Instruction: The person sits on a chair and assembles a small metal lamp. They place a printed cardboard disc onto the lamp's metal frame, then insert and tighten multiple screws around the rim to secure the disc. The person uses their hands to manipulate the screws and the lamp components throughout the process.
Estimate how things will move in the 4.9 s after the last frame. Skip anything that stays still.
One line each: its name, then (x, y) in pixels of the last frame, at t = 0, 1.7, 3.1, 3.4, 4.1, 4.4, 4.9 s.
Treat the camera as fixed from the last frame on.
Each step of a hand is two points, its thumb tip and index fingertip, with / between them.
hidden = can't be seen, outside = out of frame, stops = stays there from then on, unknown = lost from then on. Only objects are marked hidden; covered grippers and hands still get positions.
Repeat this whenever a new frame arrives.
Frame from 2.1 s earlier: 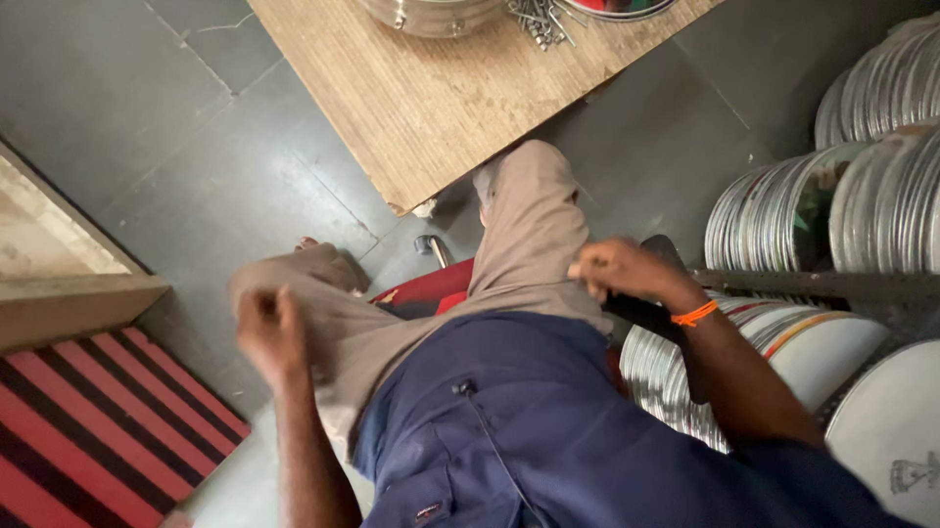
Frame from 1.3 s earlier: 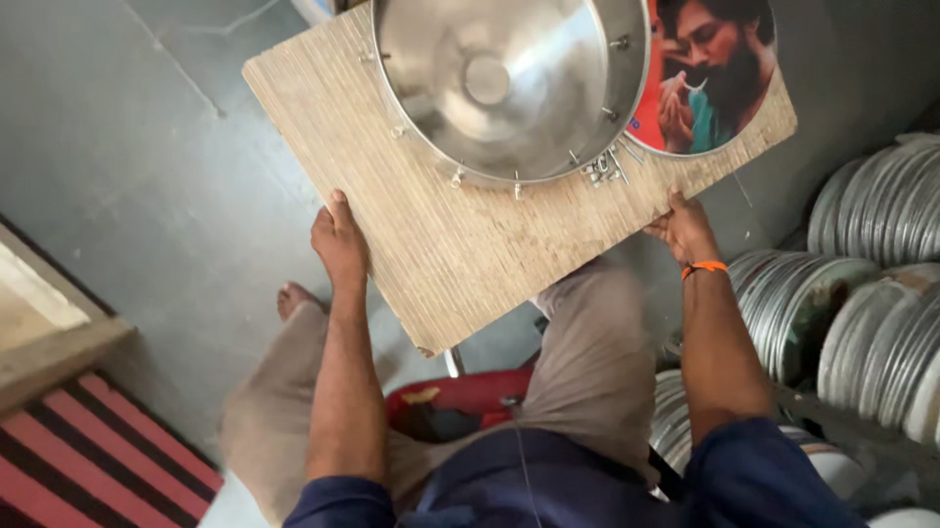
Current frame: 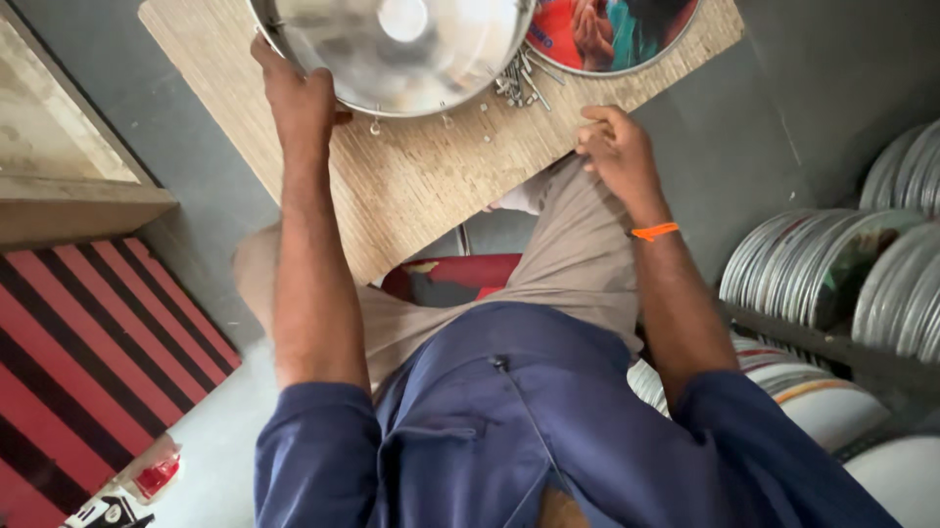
round steel shell: (397, 26) (348, 47) (363, 40) (344, 81) (361, 120) (334, 126) (271, 72)
red printed disc with bearded man: (609, 18) (609, 18) hidden outside (327, 114) (305, 116) (247, 53)
left hand: (314, 77)/(259, 28) (260, 126)/(285, 134) (294, 134)/(298, 139) (262, 163)/(233, 136) (244, 144)/(235, 134) (192, 136)/(181, 125) unknown

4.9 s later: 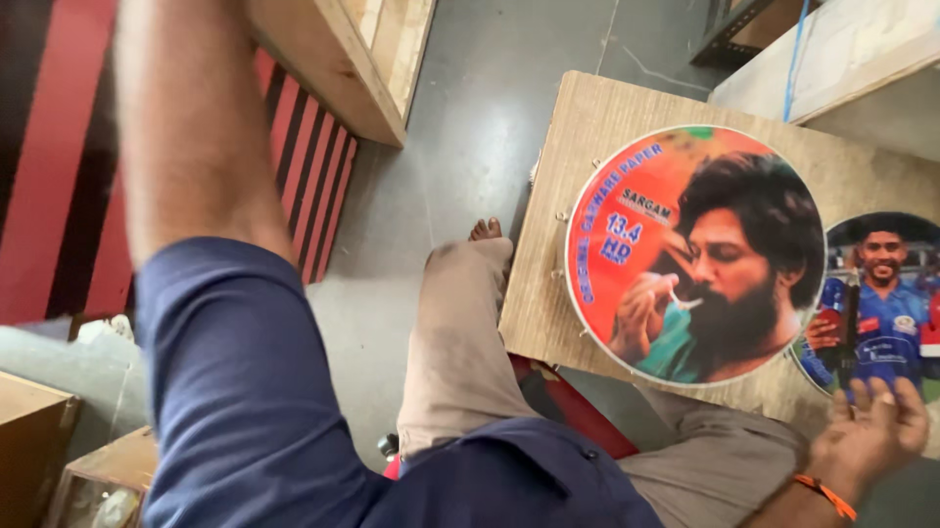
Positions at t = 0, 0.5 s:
right hand: (881, 397)/(905, 384) (898, 424)/(914, 409)

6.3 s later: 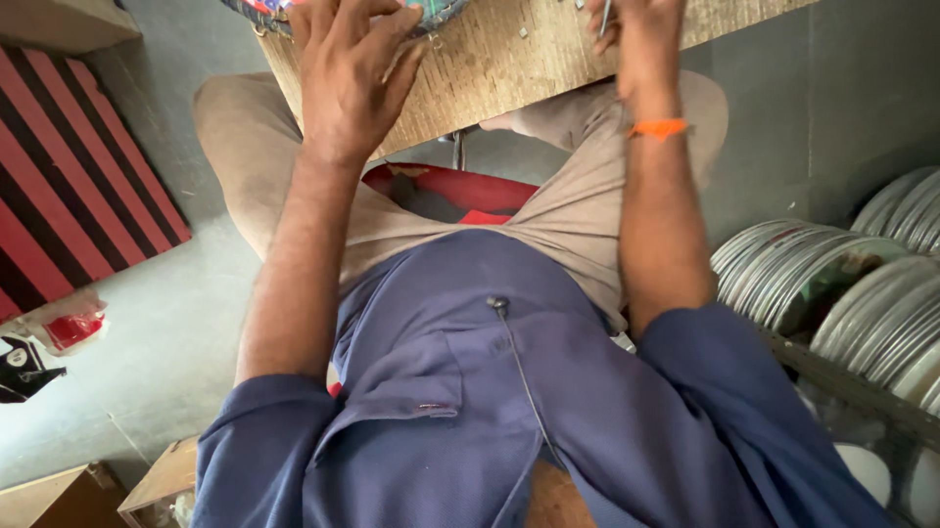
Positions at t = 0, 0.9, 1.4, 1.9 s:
metal screw: (604, 18) (492, 30) (452, 27) hidden
left hand: (409, 49)/(406, 21) (411, 31)/(402, 15) (421, 38)/(423, 21) (427, 40)/(445, 22)
right hand: outside/(590, 3) (495, 30)/(493, 24) (463, 30)/(465, 23) (461, 43)/(461, 27)

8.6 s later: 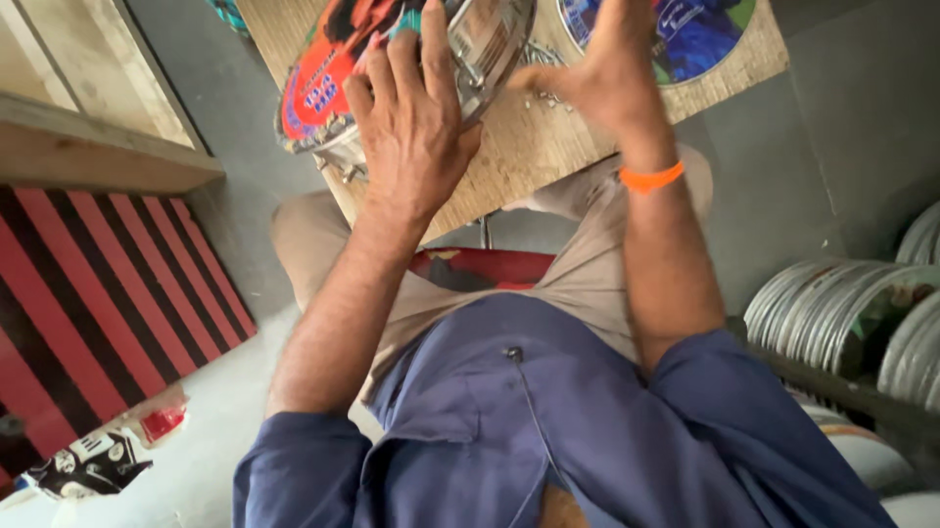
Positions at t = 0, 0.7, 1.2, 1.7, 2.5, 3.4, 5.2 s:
round steel shell: (433, 81) (433, 50) (428, 50) (426, 80) (410, 89) (408, 87) (414, 112)
red printed disc with bearded man: (360, 59) (378, 22) (379, 21) (354, 59) (343, 78) (342, 76) (401, 112)
patterned rim hoop: (367, 62) (384, 22) (384, 21) (368, 58) (363, 74) (362, 73) (401, 112)
metal screw: (467, 69) (472, 83) (474, 86) (469, 76) (474, 74) (481, 85) hidden
left hand: (466, 118)/(424, 3) (467, 118)/(429, 4) (465, 115)/(432, 7) (465, 115)/(424, 11) (463, 117)/(437, 34) (460, 115)/(446, 40) (277, 82)/(228, 42)
right hand: (508, 76)/(553, 17) (484, 103)/(507, 83) (483, 104)/(506, 81) (476, 93)/(492, 82) (477, 91)/(496, 88) (480, 102)/(502, 97) unknown

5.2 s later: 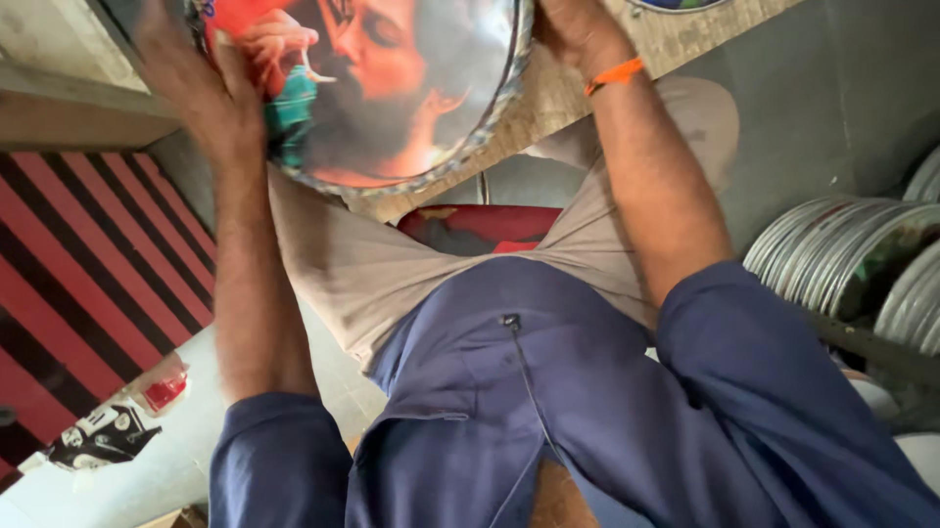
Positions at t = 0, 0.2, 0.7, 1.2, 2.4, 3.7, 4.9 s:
round steel shell: (389, 66) (384, 54) (370, 44) (364, 49) (361, 67) (367, 40) (362, 32)
red printed disc with bearded man: (374, 66) (355, 45) (317, 34) (316, 36) (339, 57) (336, 28) (324, 10)
patterned rim hoop: (374, 66) (360, 46) (323, 34) (322, 36) (342, 57) (341, 28) (328, 10)
left hand: (230, 36)/outside (431, 109)/(408, 50) (404, 88)/(397, 47) (386, 113)/(386, 70) (401, 140)/(403, 113) (424, 130)/(392, 79) (415, 131)/(386, 74)

